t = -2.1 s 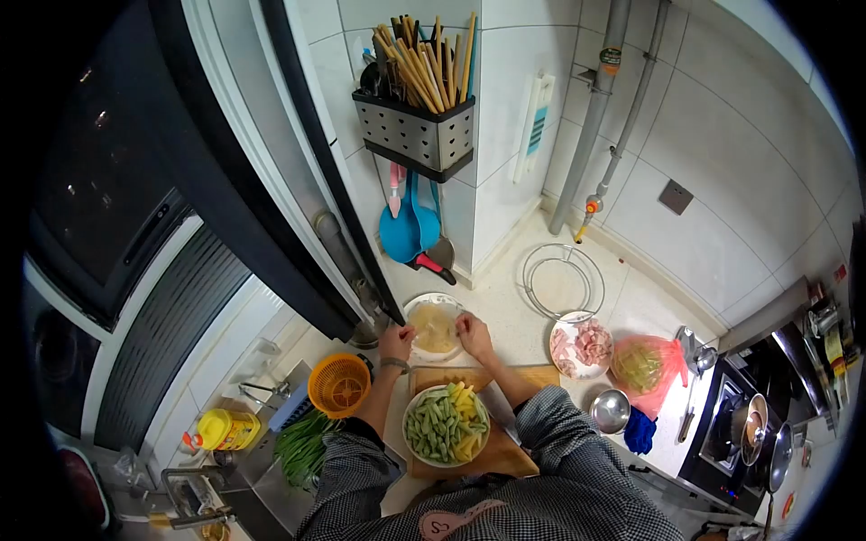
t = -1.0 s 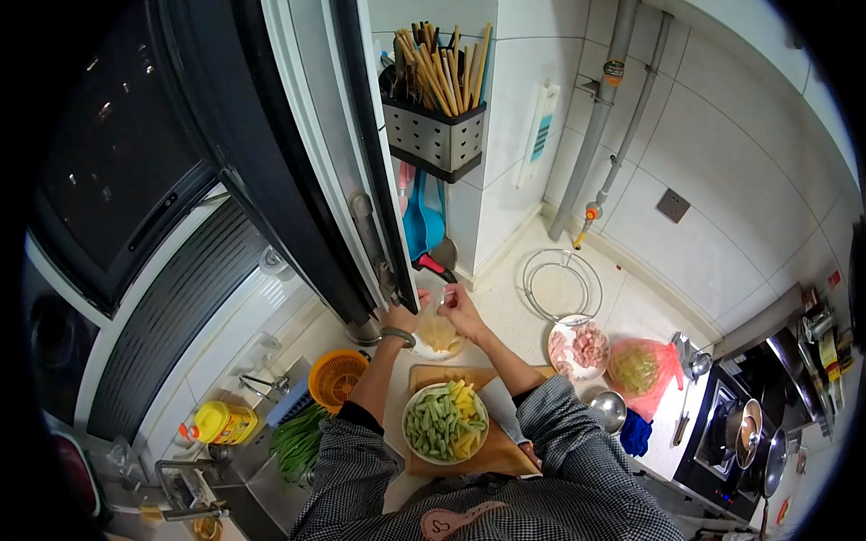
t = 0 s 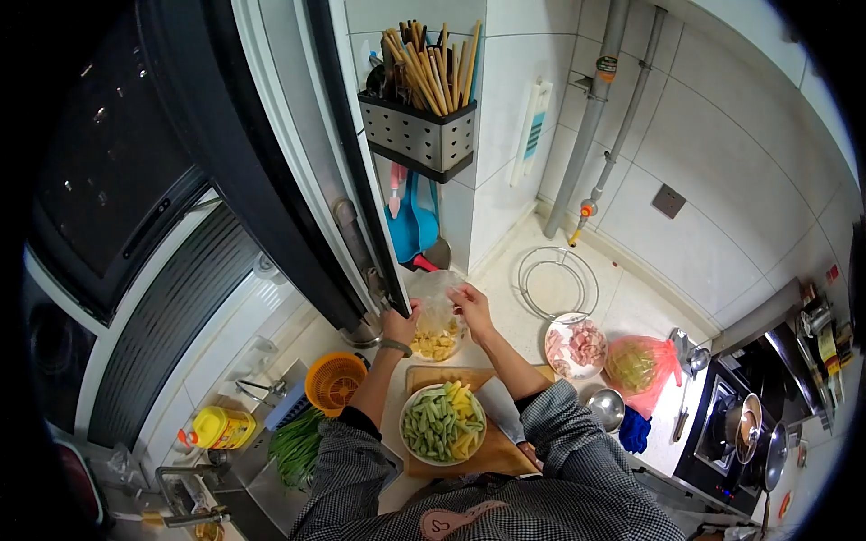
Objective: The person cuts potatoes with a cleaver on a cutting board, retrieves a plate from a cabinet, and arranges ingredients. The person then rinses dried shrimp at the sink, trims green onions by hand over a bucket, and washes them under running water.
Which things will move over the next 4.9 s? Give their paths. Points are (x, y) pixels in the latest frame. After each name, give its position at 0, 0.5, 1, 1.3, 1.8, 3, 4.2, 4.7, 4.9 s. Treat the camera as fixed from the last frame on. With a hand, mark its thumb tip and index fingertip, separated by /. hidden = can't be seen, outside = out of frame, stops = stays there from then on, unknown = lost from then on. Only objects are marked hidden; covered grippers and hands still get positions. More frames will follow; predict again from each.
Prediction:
clear plastic bag: (434, 300) (453, 346) (461, 345) (491, 361) (540, 446) outside outside outside outside
pale yellow food pieces: (436, 341) (427, 324) (427, 324) (427, 324) (427, 324) hidden hidden hidden hidden
left hand: (417, 308)/(418, 304) (425, 342)/(421, 341) (451, 370)/(464, 349) (482, 391)/(472, 358) (535, 445)/(543, 444) outside outside outside outside
right hand: (450, 292)/(450, 294) (475, 349)/(472, 339) (479, 360)/(466, 347) (520, 368)/(504, 356) (547, 463)/(558, 437) outside outside outside outside

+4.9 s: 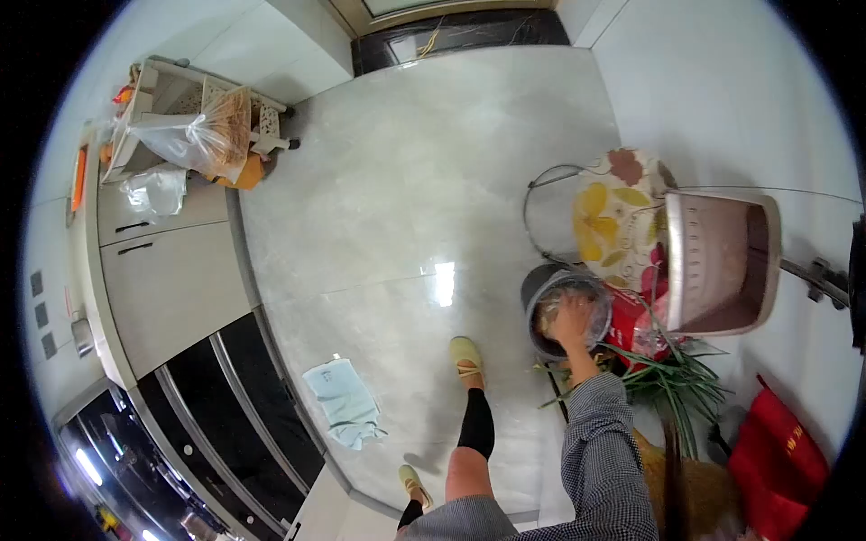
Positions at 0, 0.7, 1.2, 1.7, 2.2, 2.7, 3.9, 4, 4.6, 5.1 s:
left hand: (408, 493)/(400, 484) (429, 512)/(427, 486) outside/(462, 525) (381, 454)/(396, 430) (321, 313)/(358, 294) (401, 316)/(449, 290) (649, 381)/(652, 379) (650, 383)/(652, 380) (645, 378)/(652, 382) (622, 371)/(623, 369)
right hand: (558, 315)/(568, 293) (445, 512)/(443, 502) (414, 524)/(413, 517) (394, 481)/(395, 475) (310, 452)/(311, 427) (490, 420)/(485, 413) (576, 418)/(581, 417) stops

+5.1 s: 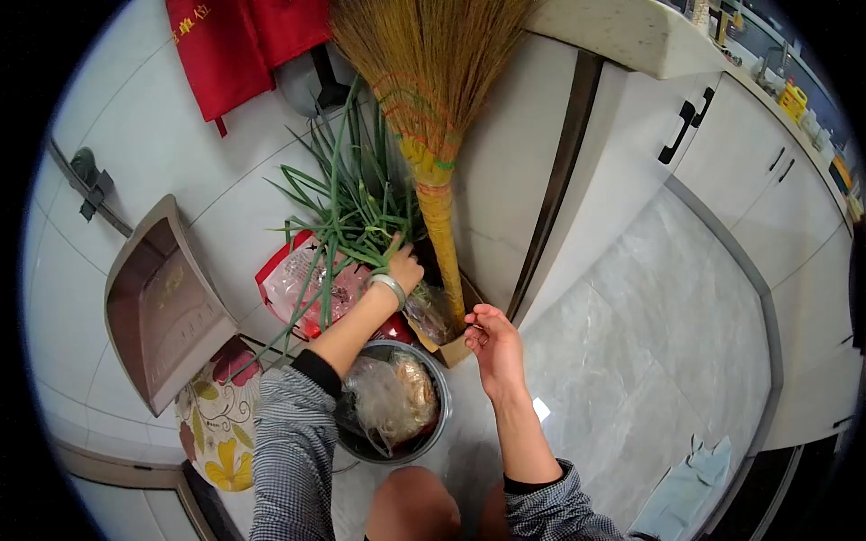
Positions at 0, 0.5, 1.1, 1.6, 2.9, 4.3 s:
single green onion: hidden hidden hidden hidden (374, 219) (404, 335)
bunch of green onions: (363, 216) (365, 203) (351, 205) (336, 200) (344, 210) (297, 264)
left hand: (406, 276)/(405, 276) (388, 242)/(389, 243) (395, 269)/(410, 259) (375, 261)/(380, 261) (437, 321)/(428, 303) (423, 427)/(424, 406)
right hand: (483, 316)/(478, 309) (484, 316)/(480, 310) (408, 271)/(411, 265) (407, 275)/(414, 271) (365, 205)/(368, 203) (397, 349)/(399, 344)

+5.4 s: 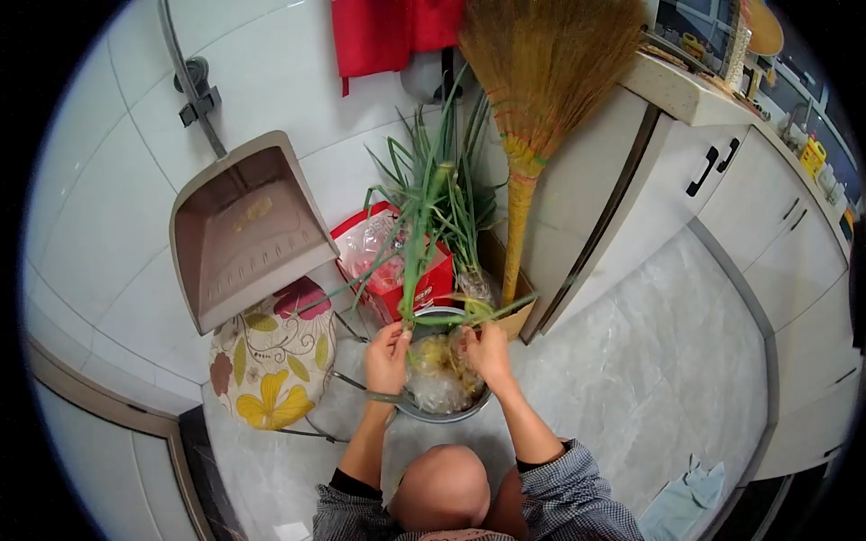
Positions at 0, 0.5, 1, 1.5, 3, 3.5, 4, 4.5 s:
single green onion: (440, 316) (463, 305) (479, 292) (497, 286) (486, 298) (495, 287) (494, 277) (492, 277)
bunch of green onions: (444, 196) (444, 196) (444, 196) (444, 196) (444, 196) (444, 191) (458, 182) (456, 185)
left hand: (408, 334)/(406, 326) (423, 336)/(425, 325) (430, 336)/(430, 329) (404, 382)/(399, 379) (451, 352)/(445, 344) (428, 258)/(403, 249) (439, 161)/(438, 157) (436, 172)/(442, 140)
right hand: (465, 326)/(468, 328) (453, 322)/(452, 320) (458, 313)/(455, 313) (482, 300)/(476, 300) (458, 326)/(455, 323) (461, 326)/(460, 329) stops

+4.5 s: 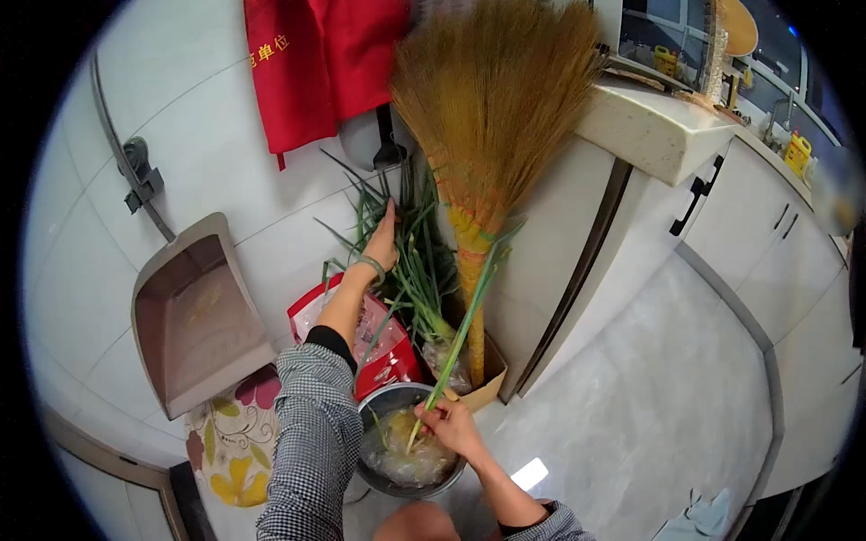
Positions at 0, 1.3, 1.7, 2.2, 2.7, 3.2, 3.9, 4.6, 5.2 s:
single green onion: (452, 357) (458, 346) (451, 356) (433, 362) (402, 375) (418, 385) (432, 387) (441, 383) (370, 362)
left hand: (390, 241)/(394, 205) (417, 220)/(417, 199) (392, 237)/(402, 224) (405, 394)/(406, 380) (395, 423)/(391, 413) (411, 434)/(406, 427) (404, 440)/(407, 435) (379, 447)/(383, 442) (372, 434)/(378, 422)
right hand: (418, 410)/(420, 415) (415, 411)/(425, 421) (415, 411)/(425, 414) (404, 412)/(407, 412) (409, 417)/(411, 403) (410, 421)/(416, 416) (413, 414)/(425, 422) (422, 402)/(430, 406) (428, 416)/(433, 429)

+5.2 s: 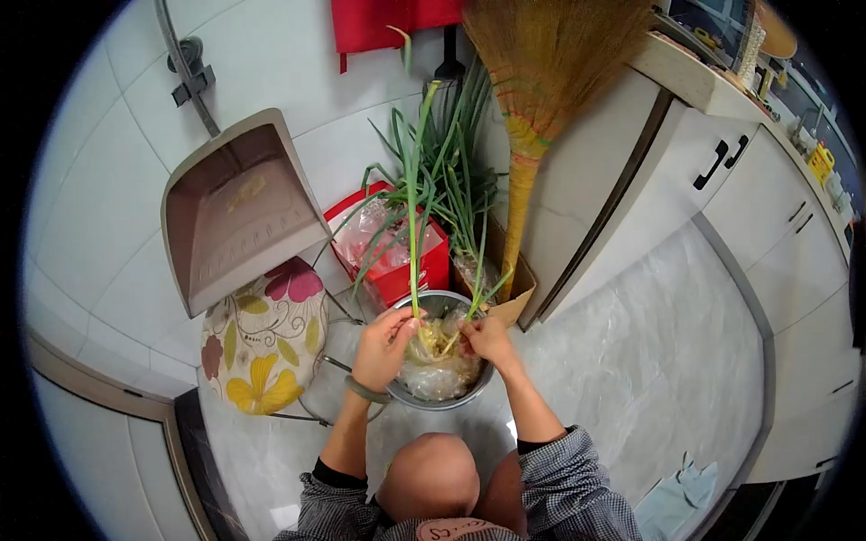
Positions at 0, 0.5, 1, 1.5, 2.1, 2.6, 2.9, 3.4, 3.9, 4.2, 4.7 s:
single green onion: (413, 257) (436, 260) (454, 260) (478, 251) (465, 262) (486, 260) (508, 271) (512, 274) (532, 273) stops
left hand: (414, 324)/(420, 313) (428, 310)/(428, 301) (437, 347)/(435, 334) (407, 360)/(406, 356) (455, 329)/(455, 314) (452, 322)/(451, 313) (451, 322)/(449, 314) (434, 312)/(439, 307) (421, 357)/(421, 355) (429, 340)/(426, 329) (448, 317)/(449, 312)
right hand: (461, 321)/(464, 335) (436, 332)/(433, 323) (455, 307)/(447, 305) (474, 294)/(467, 292) (468, 300)/(460, 300) (465, 297)/(463, 294) (475, 290)/(471, 291) (481, 286)/(475, 286) (510, 274)/(501, 273) (506, 278)/(496, 276) (509, 279)/(497, 280)

